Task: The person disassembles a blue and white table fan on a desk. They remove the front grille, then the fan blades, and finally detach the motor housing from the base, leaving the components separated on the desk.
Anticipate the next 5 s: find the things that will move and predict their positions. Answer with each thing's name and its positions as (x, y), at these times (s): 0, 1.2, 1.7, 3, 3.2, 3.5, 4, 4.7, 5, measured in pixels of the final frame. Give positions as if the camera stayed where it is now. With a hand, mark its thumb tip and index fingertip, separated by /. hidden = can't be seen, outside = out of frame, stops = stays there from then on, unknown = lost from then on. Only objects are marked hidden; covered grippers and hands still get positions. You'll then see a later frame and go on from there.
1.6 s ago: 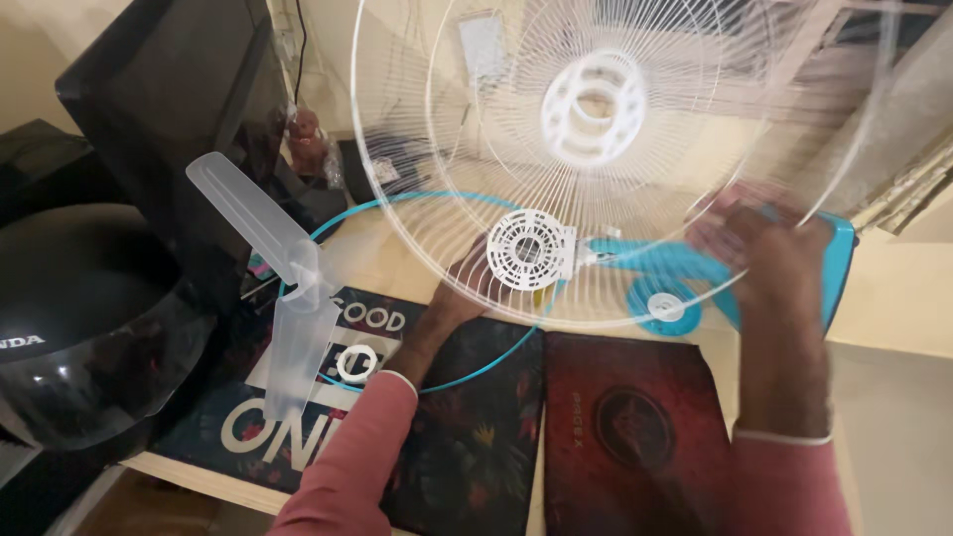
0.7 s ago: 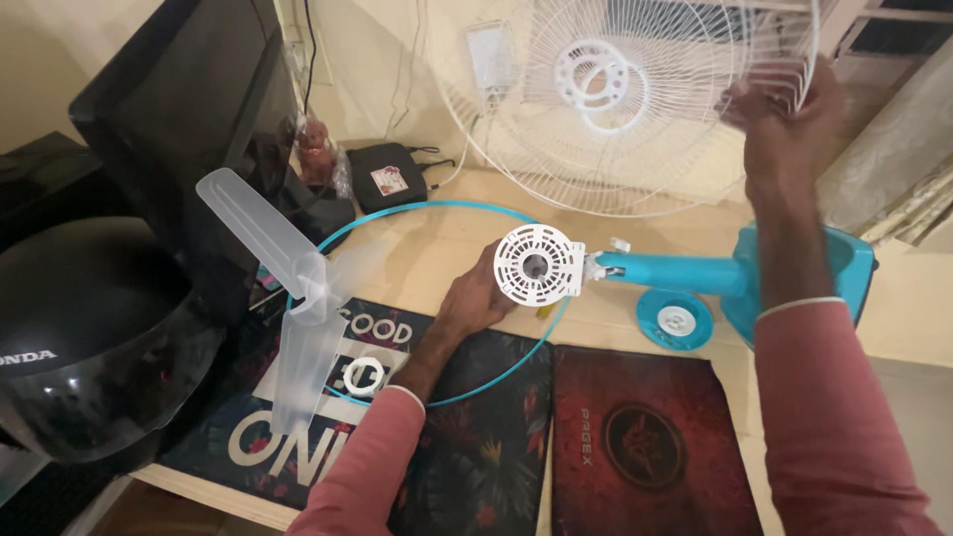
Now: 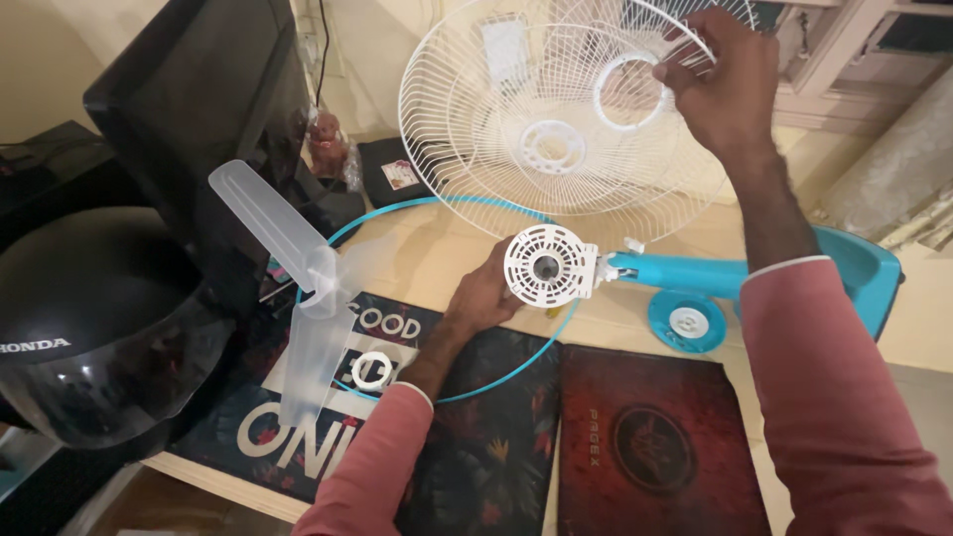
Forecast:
white wire grille with small perforated hub: (552, 146) (568, 140) (569, 132) (573, 102) (574, 107) (576, 115) stops
white wire grille with large center ring: (630, 92) (632, 95) (636, 92) (645, 89) stops
right hand: (664, 72)/(680, 37) (720, 75)/(719, 47) (703, 123)/(702, 99) (699, 107)/(704, 108) (705, 113)/(713, 112) (695, 124)/(707, 120) (697, 129)/(728, 122) (729, 172)/(751, 159) (713, 187)/(734, 172)

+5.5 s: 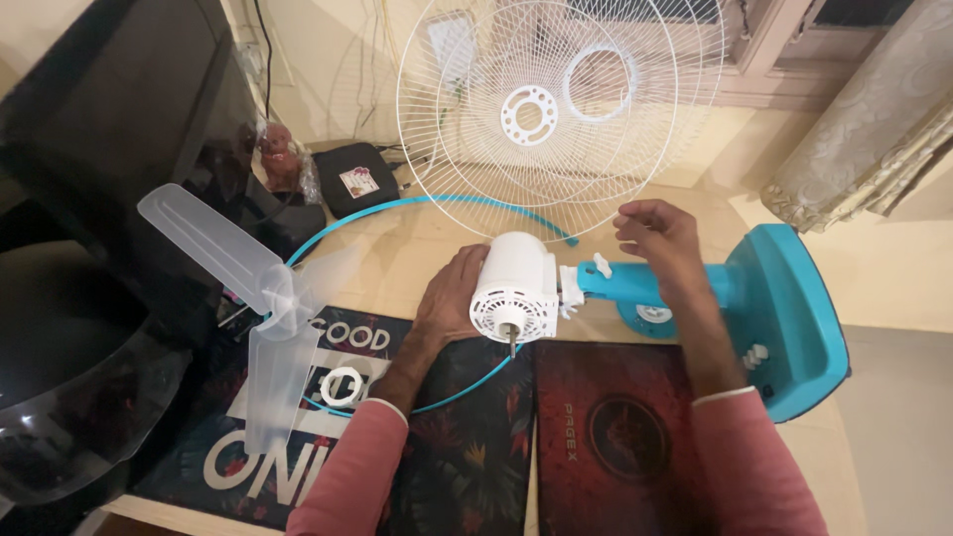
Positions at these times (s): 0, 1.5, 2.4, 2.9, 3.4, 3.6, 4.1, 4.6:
white wire grille with small perforated hub: (529, 115) (529, 115) (529, 115) (529, 115) (523, 128) (524, 127) (532, 160) (506, 168)
blue fan stand with white motor: (628, 283) (637, 282) (614, 264) (632, 257) (660, 245) (657, 249) (642, 265) (717, 259)
yellow screwdriver: hidden hidden (538, 299) (535, 295) (526, 327) (523, 341) stops
left hand: (505, 318)/(486, 245) (467, 310)/(458, 256) (487, 311)/(479, 303) (525, 309)/(520, 297) (534, 307)/(512, 282) (537, 305)/(518, 285) (534, 309)/(519, 278) (537, 306)/(512, 298)
right hand: (626, 225)/(624, 210) (629, 290)/(623, 265) (604, 269)/(602, 236) (625, 273)/(633, 233) (649, 269)/(666, 220) (645, 270)/(660, 225) (640, 277)/(640, 238) (675, 277)/(708, 235)

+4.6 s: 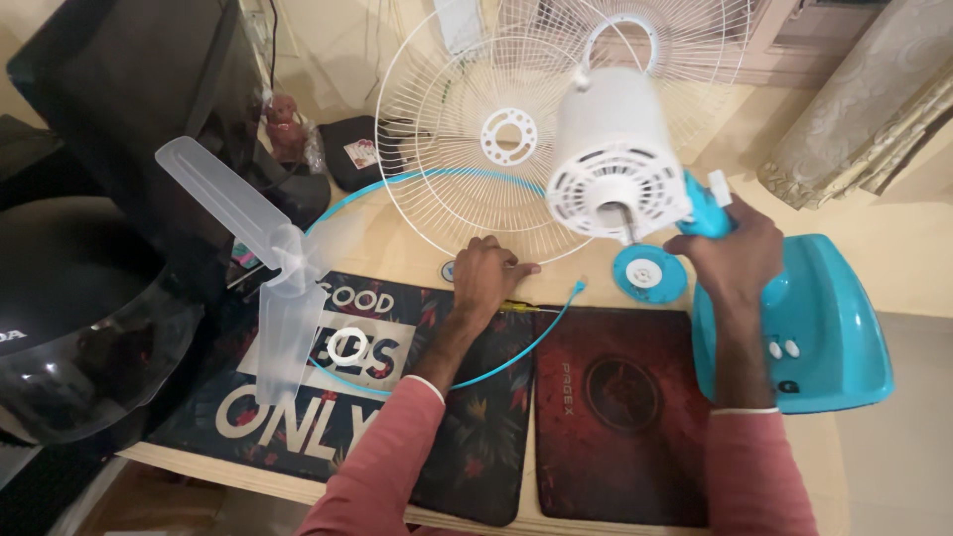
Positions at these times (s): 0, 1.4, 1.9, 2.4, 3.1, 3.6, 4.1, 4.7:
white wire grille with small perforated hub: (509, 137) (506, 136) (507, 135) (508, 137) (504, 133) (514, 129) (505, 125) (488, 122)
blue fan stand with white motor: (712, 223) (750, 253) (693, 264) (676, 275) stops
left hand: (537, 272)/(513, 265) (538, 271)/(513, 265) (538, 270)/(514, 267) (538, 271)/(513, 266) (533, 269)/(508, 264) (530, 264)/(512, 259) (518, 265)/(508, 256) (520, 259)/(508, 256)
right hand: (671, 240)/(704, 200) (702, 250)/(724, 234) (646, 255)/(681, 234) (624, 262)/(696, 239) (575, 213)/(617, 220) (601, 210)/(598, 206) (627, 171)/(614, 182) (633, 135)/(625, 131)

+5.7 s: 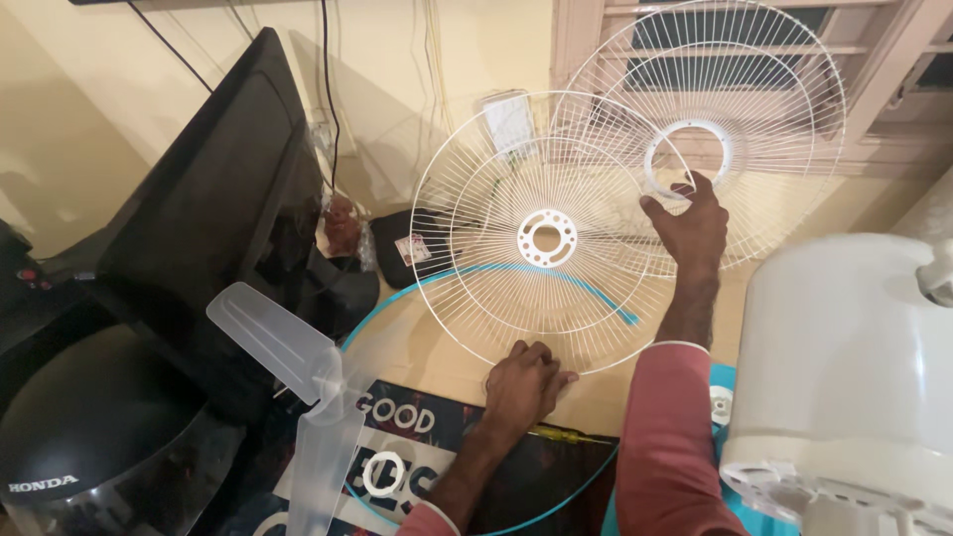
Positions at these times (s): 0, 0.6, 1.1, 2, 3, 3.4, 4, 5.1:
white wire grille with small perforated hub: (546, 238) (551, 236) (524, 243) (515, 252) (468, 261) (548, 313) (558, 293) (521, 259)
white wire grille with large center ring: (688, 161) (700, 196) (741, 182) (742, 182) (623, 279) (583, 297) (581, 292) (533, 269)
left hand: (573, 378)/(558, 373) (569, 375)/(558, 363) (567, 376)/(556, 353) (557, 379)/(540, 356) (517, 394)/(522, 369) (512, 426)/(549, 395) (543, 416)/(566, 392) (558, 395)/(610, 360)
right hand: (640, 203)/(691, 174) (676, 188)/(681, 203) (673, 170)/(685, 172) (808, 152)/(727, 126) (703, 276)/(629, 265) (666, 281)/(606, 277) (663, 285)/(601, 281) (661, 255)/(601, 257)

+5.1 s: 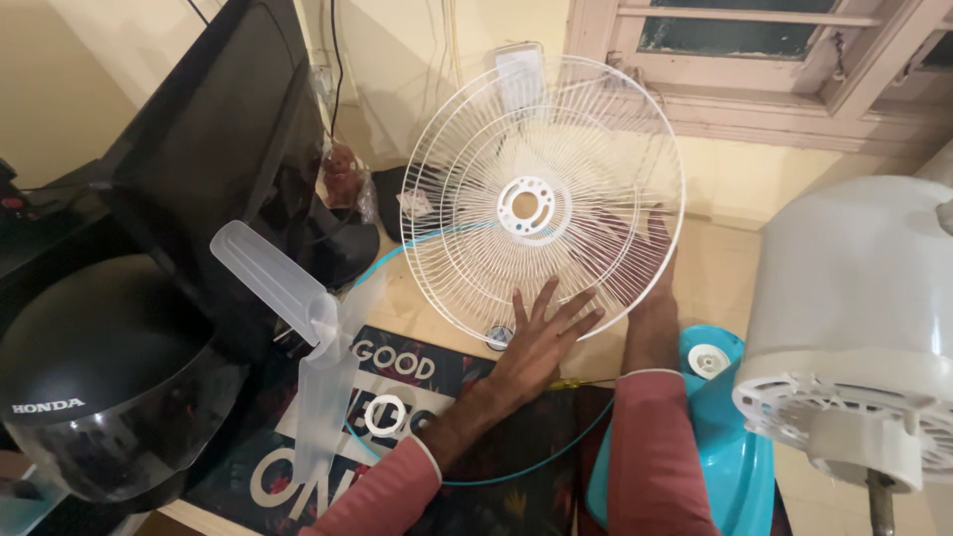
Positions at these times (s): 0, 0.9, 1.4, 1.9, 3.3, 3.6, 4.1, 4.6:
white wire grille with small perforated hub: (526, 205) (477, 194) (468, 199) (453, 219) stops
white wire grille with large center ring: (536, 217) (481, 203) (471, 208) (455, 229) stops
translucent three-blade propeller: (323, 328) (323, 328) (323, 328) (323, 328) (314, 369) (354, 344) (458, 235) (457, 225)
left hand: (552, 341)/(604, 308) (531, 311)/(558, 262) (526, 303)/(559, 264) (532, 307)/(545, 277) (352, 365)/(270, 370) (364, 376)/(353, 339) (484, 266)/(489, 238) (482, 279)/(479, 251)
right hand: (659, 211)/(600, 212) (612, 192)/(559, 198) (565, 241)/(566, 238) (556, 262)/(554, 255) (536, 302)/(550, 289) (536, 303)/(547, 291) (538, 311)/(546, 300) (539, 312)/(546, 299)

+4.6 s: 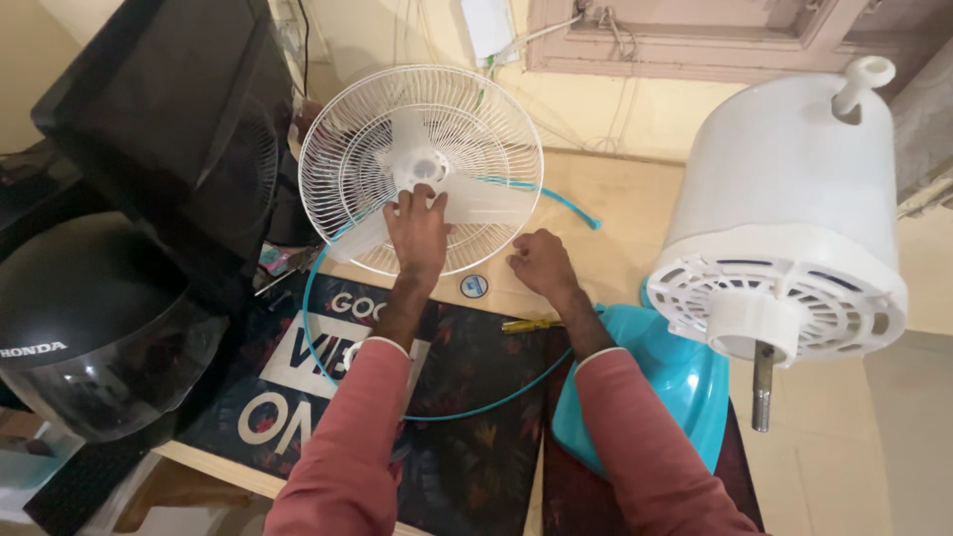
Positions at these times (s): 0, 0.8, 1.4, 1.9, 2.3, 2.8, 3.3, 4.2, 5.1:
white plastic lock nut: (353, 357) (353, 357) (363, 353) (411, 199) (421, 189) (415, 196) stops
yellow screwdriver: (532, 325) (532, 325) (518, 329) (517, 332) (523, 328) (537, 337) (539, 324) (542, 305) (530, 285)
round blue cap with white center: (645, 293) (645, 293) (645, 293) (645, 293) (645, 293) (645, 293) (645, 293) (645, 293) (570, 275)
left hand: (449, 228)/(445, 200) (510, 354)/(508, 324) (376, 354)/(349, 323) (424, 210)/(407, 168) (427, 200)/(419, 163) (542, 353)/(535, 321) (555, 356)/(557, 329) (545, 313)/(536, 312) (539, 263)/(533, 283)
right hand: (509, 259)/(516, 247) (512, 283)/(519, 266) (523, 325)/(524, 301) (523, 337)/(523, 309) (526, 340)/(524, 312) (564, 343)/(571, 319) (657, 354)/(719, 343) (712, 255)/(711, 240) (610, 263)/(607, 264)

